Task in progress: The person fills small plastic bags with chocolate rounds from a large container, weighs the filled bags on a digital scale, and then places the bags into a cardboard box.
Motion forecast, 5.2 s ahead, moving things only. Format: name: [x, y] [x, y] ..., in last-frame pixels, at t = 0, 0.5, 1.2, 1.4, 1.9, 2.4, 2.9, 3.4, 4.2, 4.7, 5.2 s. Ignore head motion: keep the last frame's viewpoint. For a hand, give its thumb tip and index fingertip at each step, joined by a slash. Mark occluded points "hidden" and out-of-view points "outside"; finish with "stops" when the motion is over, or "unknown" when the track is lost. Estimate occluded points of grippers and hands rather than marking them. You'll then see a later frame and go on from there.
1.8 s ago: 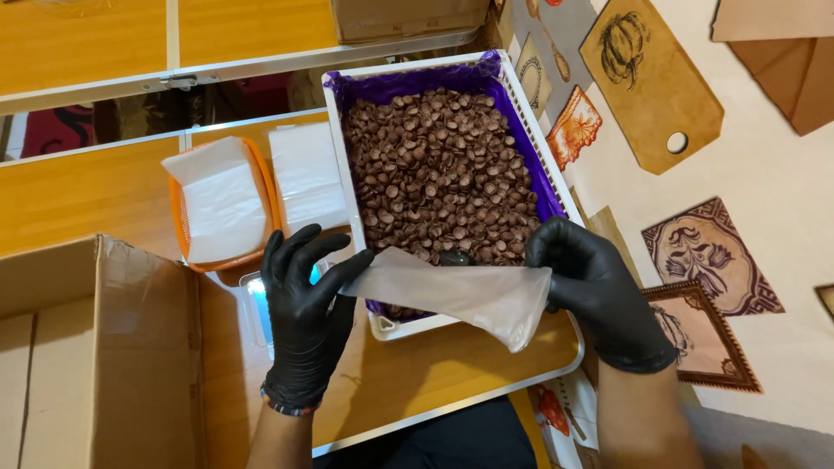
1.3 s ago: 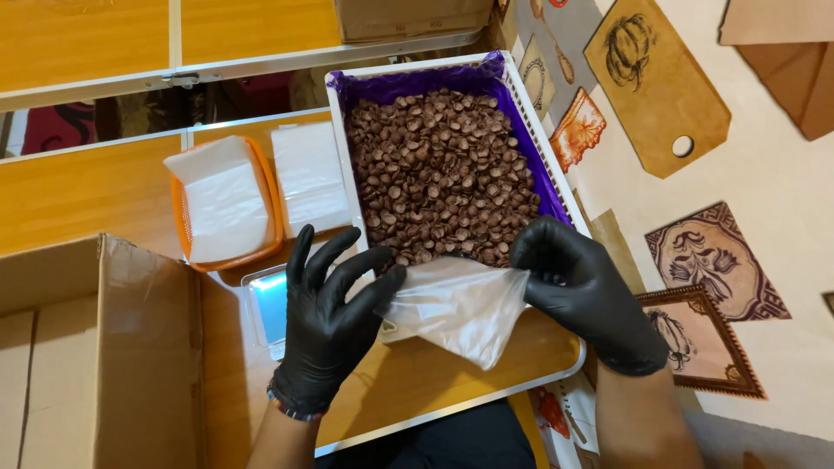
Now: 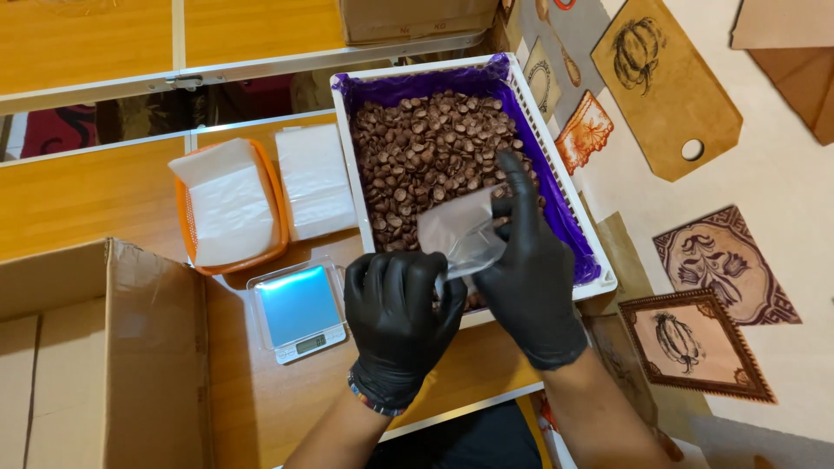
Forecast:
translucent plastic bag: [460, 234] [480, 279] [455, 252] [449, 245] [435, 205] [370, 205] [371, 201] [374, 199] [390, 199] [390, 197] [363, 193]
metal spoon: [479, 264] [479, 264] [479, 264] [479, 264] [479, 264] [479, 264] [482, 266] [473, 221] [454, 241] [439, 258] [512, 222]
left hand: [445, 263]/[438, 266] [409, 236]/[415, 222] [401, 233]/[394, 228] [395, 221]/[393, 216] [406, 236]/[412, 220] [354, 208]/[364, 216] [359, 203]/[367, 211] [362, 199]/[367, 207] [373, 205]/[378, 215] [368, 201]/[375, 210] [344, 200]/[353, 217]
right hand: [465, 241]/[504, 155] [511, 248]/[524, 184] [484, 249]/[489, 183] [481, 255]/[489, 183] [491, 211]/[498, 166] [481, 248]/[484, 225] [492, 275]/[493, 267] [483, 227]/[468, 221] [450, 271]/[441, 263] [437, 275]/[427, 268] [523, 230]/[504, 222]

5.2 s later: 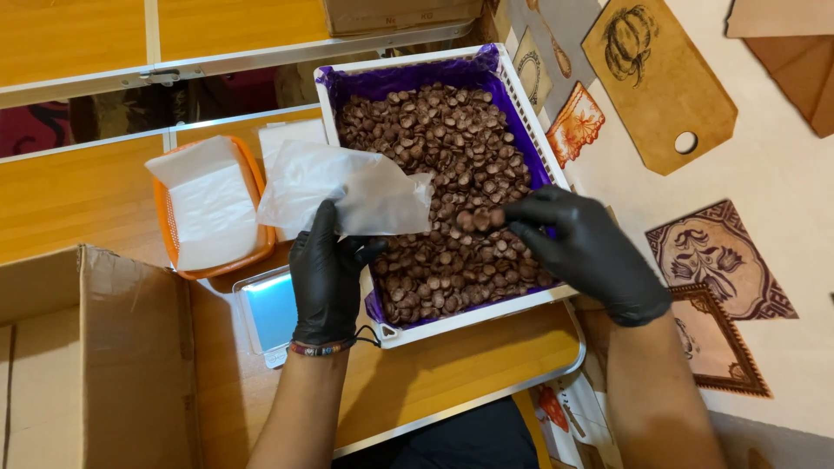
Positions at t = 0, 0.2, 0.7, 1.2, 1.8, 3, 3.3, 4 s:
translucent plastic bag: [348, 190] [371, 193] [427, 197] [459, 194] [475, 207] [466, 194] [469, 176] [385, 174]
metal spoon: [502, 221] [499, 203] [484, 182] [492, 191] [489, 167] [490, 180] [470, 216] [516, 152]
left hand: [329, 198]/[339, 216] [349, 197]/[357, 221] [393, 218]/[415, 212] [397, 220]/[456, 227] [434, 259]/[432, 257] [443, 278]/[414, 194] [427, 246]/[438, 228] [385, 216]/[386, 202]
right hand: [514, 226]/[494, 218] [513, 212]/[493, 201] [512, 184]/[509, 186] [503, 209]/[492, 191] [508, 179]/[479, 158] [497, 193]/[512, 189] [492, 220]/[485, 206] [528, 167]/[528, 162]

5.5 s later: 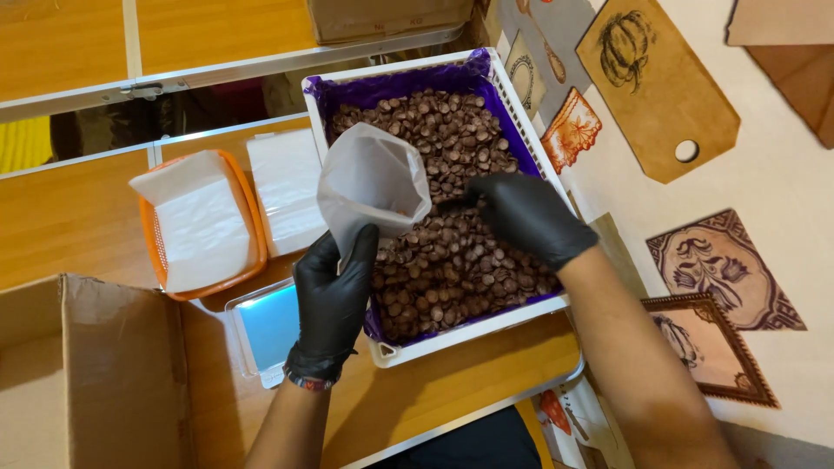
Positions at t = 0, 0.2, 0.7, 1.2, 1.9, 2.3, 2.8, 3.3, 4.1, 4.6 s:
translucent plastic bag: [370, 186] [375, 180] [377, 176] [392, 174] [437, 204] [451, 192] [392, 168] [353, 168] [380, 164] [391, 176]
metal spoon: [459, 203] [491, 182] [457, 240] [454, 245] [502, 184] [489, 150] [546, 148] [461, 254] [445, 253] [513, 207]
left hand: [372, 227]/[375, 214] [373, 223]/[374, 210] [365, 224]/[364, 205] [342, 218]/[341, 183] [382, 241]/[386, 206] [411, 237]/[413, 267] [380, 226]/[395, 199] [346, 221]/[361, 204] [338, 225]/[345, 193] [344, 223]/[352, 192]
right hand: [481, 209]/[461, 194] [502, 195]/[484, 184] [470, 248]/[448, 227] [465, 255]/[450, 239] [506, 194]/[487, 172] [547, 131]/[521, 127] [569, 162]/[569, 147] [475, 273]/[463, 270] [455, 275]/[440, 259] [526, 217]/[512, 205]

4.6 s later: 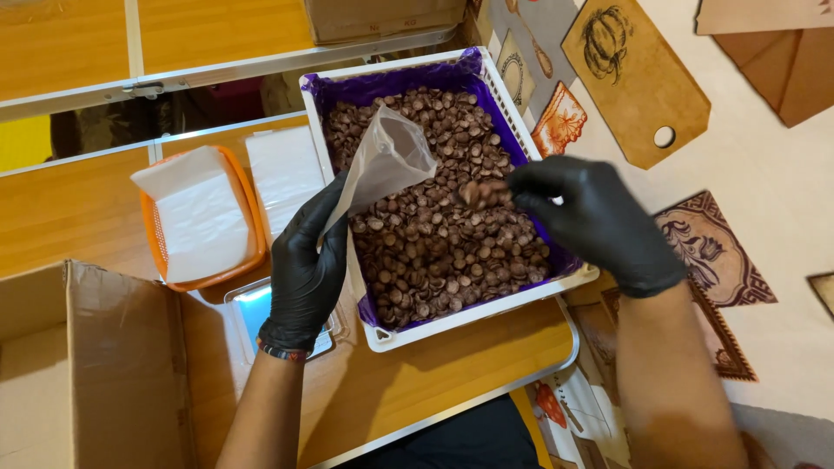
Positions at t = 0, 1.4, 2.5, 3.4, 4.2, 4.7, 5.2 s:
translucent plastic bag: [384, 163] [382, 170] [377, 167] [422, 172] [374, 183] [432, 220] [448, 203]
metal spoon: [502, 193] [466, 214] [444, 259] [516, 125] [518, 176] [528, 283] [528, 283]
left hand: [340, 208]/[347, 178] [357, 210]/[370, 190] [348, 211]/[358, 185] [372, 221]/[381, 179] [351, 214]/[370, 189] [394, 245]/[425, 232] [413, 272]/[429, 243]
right hand: [514, 203]/[501, 191] [486, 211]/[467, 205] [450, 271]/[435, 254] [513, 126]/[517, 123] [536, 184]/[524, 182] [499, 210]/[471, 150] [520, 150]/[504, 145]

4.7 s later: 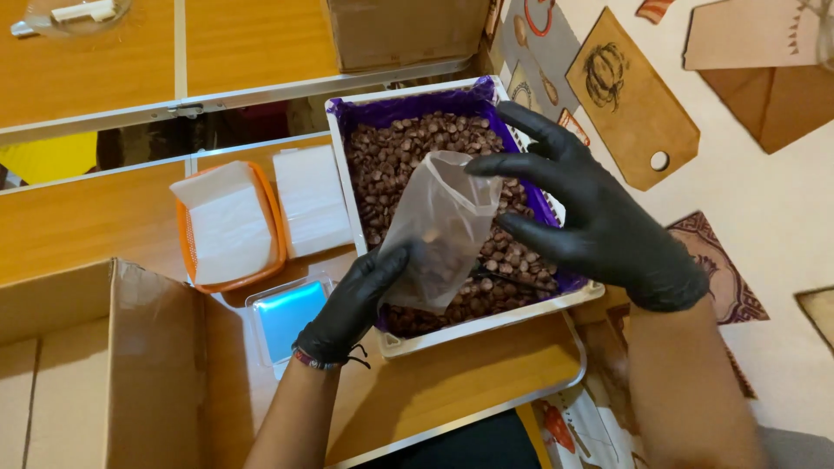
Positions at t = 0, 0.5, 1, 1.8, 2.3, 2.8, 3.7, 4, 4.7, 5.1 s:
translucent plastic bag: [440, 231] [454, 214] [453, 221] [407, 202] [404, 197] [376, 180] [383, 184] [387, 188] [443, 201] [438, 192]
metal spoon: [511, 279] [511, 279] [511, 279] [483, 268] [484, 251] [464, 237] [445, 260] [483, 225] [485, 174] [497, 128]
left hand: [405, 253]/[434, 242] [422, 278]/[437, 253] [434, 300]/[441, 234] [433, 263]/[427, 230] [424, 255]/[415, 223] [401, 239]/[392, 207] [385, 234]/[366, 196] [369, 234]/[353, 197] [405, 249]/[402, 202] [433, 247]/[436, 217]
right hand: [500, 221]/[475, 167] [519, 167]/[504, 163] [516, 166]/[498, 163] [484, 280]/[483, 259] [497, 259]/[483, 240] [479, 248]/[467, 234] [456, 275]/[440, 263] [500, 236]/[482, 221] [503, 165]/[506, 194] [523, 108]/[517, 112]

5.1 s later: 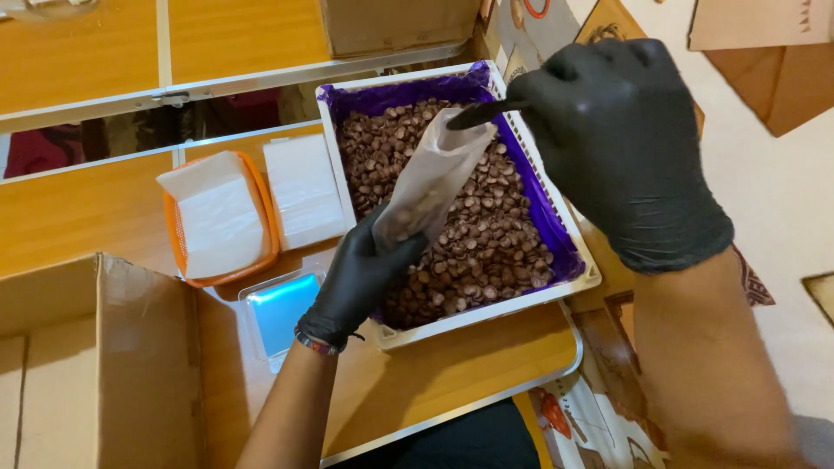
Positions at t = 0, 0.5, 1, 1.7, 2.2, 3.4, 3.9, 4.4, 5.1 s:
translucent plastic bag: [433, 179] [358, 176] [365, 174] [346, 163] [343, 168] [399, 171] [429, 184] [421, 205] [428, 205]
metal spoon: [493, 109] [485, 215] [463, 214] [429, 232] hidden [512, 143] [469, 137] [490, 157] [494, 155]
left hand: [427, 235]/[430, 204] [403, 239]/[394, 203] [406, 236]/[398, 197] [392, 229]/[377, 187] [385, 230]/[370, 193] [381, 229]/[372, 180] [425, 246]/[421, 207] [425, 263]/[433, 233] [428, 272]/[435, 237]
right hand: [520, 89]/[514, 94] [501, 219]/[498, 209] [484, 218]/[478, 211] [440, 244]/[428, 234] [449, 272]/[440, 267] [534, 145]/[517, 138] [504, 119]/[487, 123] [468, 190]/[466, 141] [474, 172]/[470, 140]

